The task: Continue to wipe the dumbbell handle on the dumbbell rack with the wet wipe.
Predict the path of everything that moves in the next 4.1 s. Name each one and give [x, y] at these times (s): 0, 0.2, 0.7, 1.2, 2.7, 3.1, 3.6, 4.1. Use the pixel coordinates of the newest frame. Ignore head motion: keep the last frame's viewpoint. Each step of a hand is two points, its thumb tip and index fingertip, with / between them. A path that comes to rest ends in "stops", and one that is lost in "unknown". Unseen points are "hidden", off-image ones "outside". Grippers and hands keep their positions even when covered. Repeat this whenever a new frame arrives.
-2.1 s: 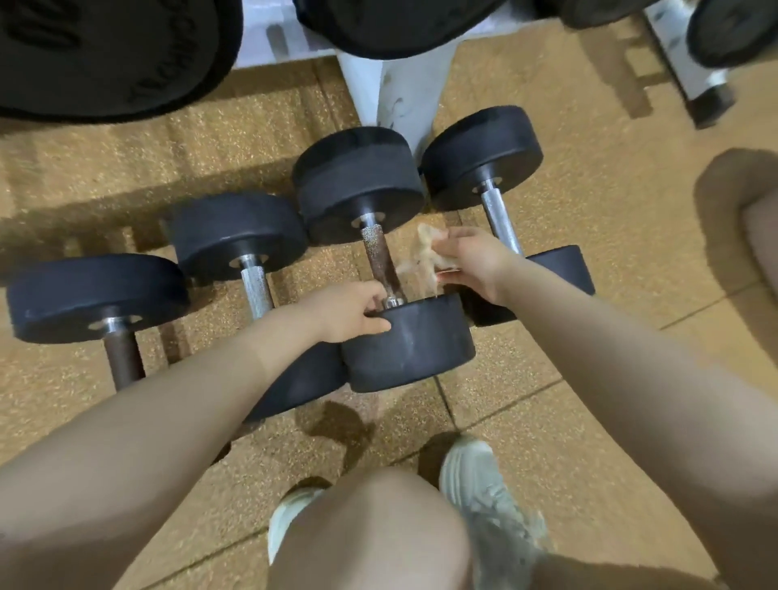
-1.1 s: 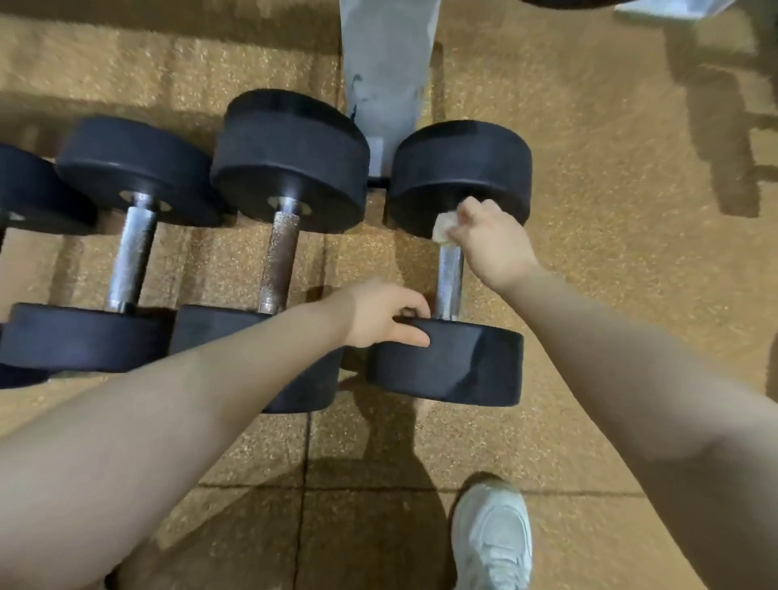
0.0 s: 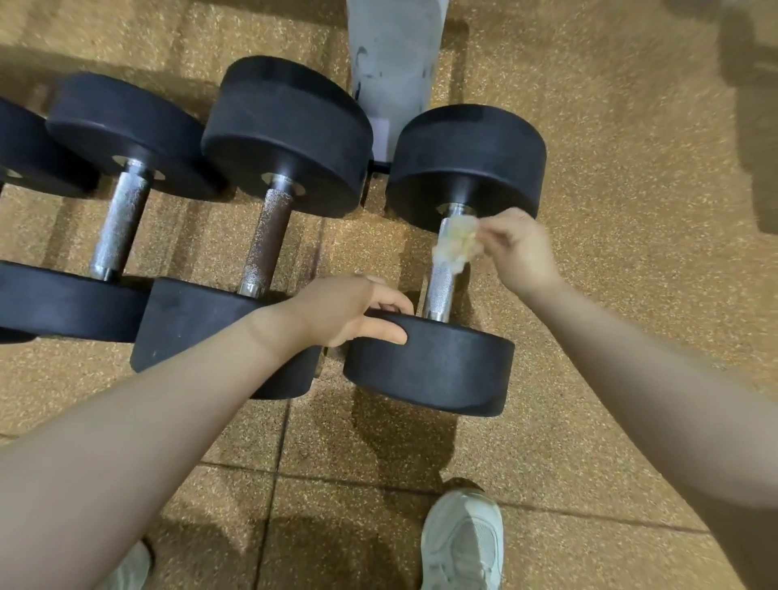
crumpled wet wipe: [457, 241] [453, 235] [479, 238] [445, 314] [461, 307] [468, 227] [435, 223] hidden
right hand: [481, 234]/[467, 238] [478, 248]/[469, 248] [492, 238]/[485, 225] [447, 324]/[436, 324] [463, 331]/[455, 320] [472, 236]/[460, 227] [454, 221]/[435, 221] [434, 281]/[420, 294]

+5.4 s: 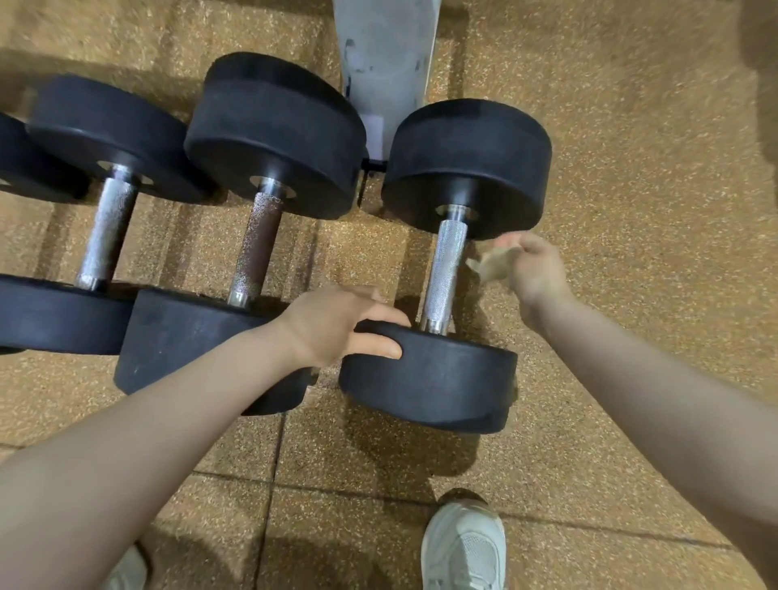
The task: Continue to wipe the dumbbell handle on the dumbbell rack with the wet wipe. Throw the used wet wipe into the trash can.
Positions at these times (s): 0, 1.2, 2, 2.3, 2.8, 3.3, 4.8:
crumpled wet wipe: [492, 264] [451, 310] [455, 307] [479, 242] [439, 224] [397, 306] hidden
left hand: [404, 349]/[411, 321] [406, 340]/[412, 316] [393, 350]/[405, 320] [400, 347]/[411, 315] [398, 342]/[408, 310] [379, 340]/[390, 316] unknown
right hand: [496, 260]/[486, 244] [447, 301]/[431, 298] [458, 313]/[452, 314] [485, 252]/[481, 253] [458, 227]/[444, 218] [407, 284]/[394, 300] unknown

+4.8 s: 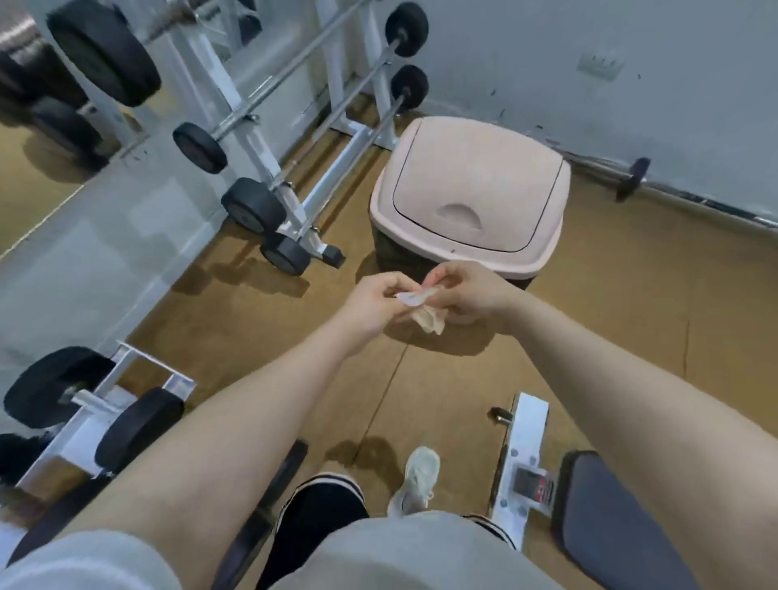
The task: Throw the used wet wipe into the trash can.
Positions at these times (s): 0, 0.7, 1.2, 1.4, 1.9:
crumpled wet wipe: [424, 310] [495, 165] [461, 212] [461, 212] hidden
pink trash can swing lid: [477, 185] [485, 144] [490, 140] [486, 148] [479, 163]
left hand: [422, 299]/[427, 297] [451, 190]/[452, 195] [435, 188]/[451, 185] [431, 192]/[448, 187] [438, 201]/[450, 180]
right hand: [426, 302]/[424, 291] [497, 165]/[498, 155] [483, 198]/[480, 196] [475, 209]/[477, 208] [510, 204]/[510, 204]

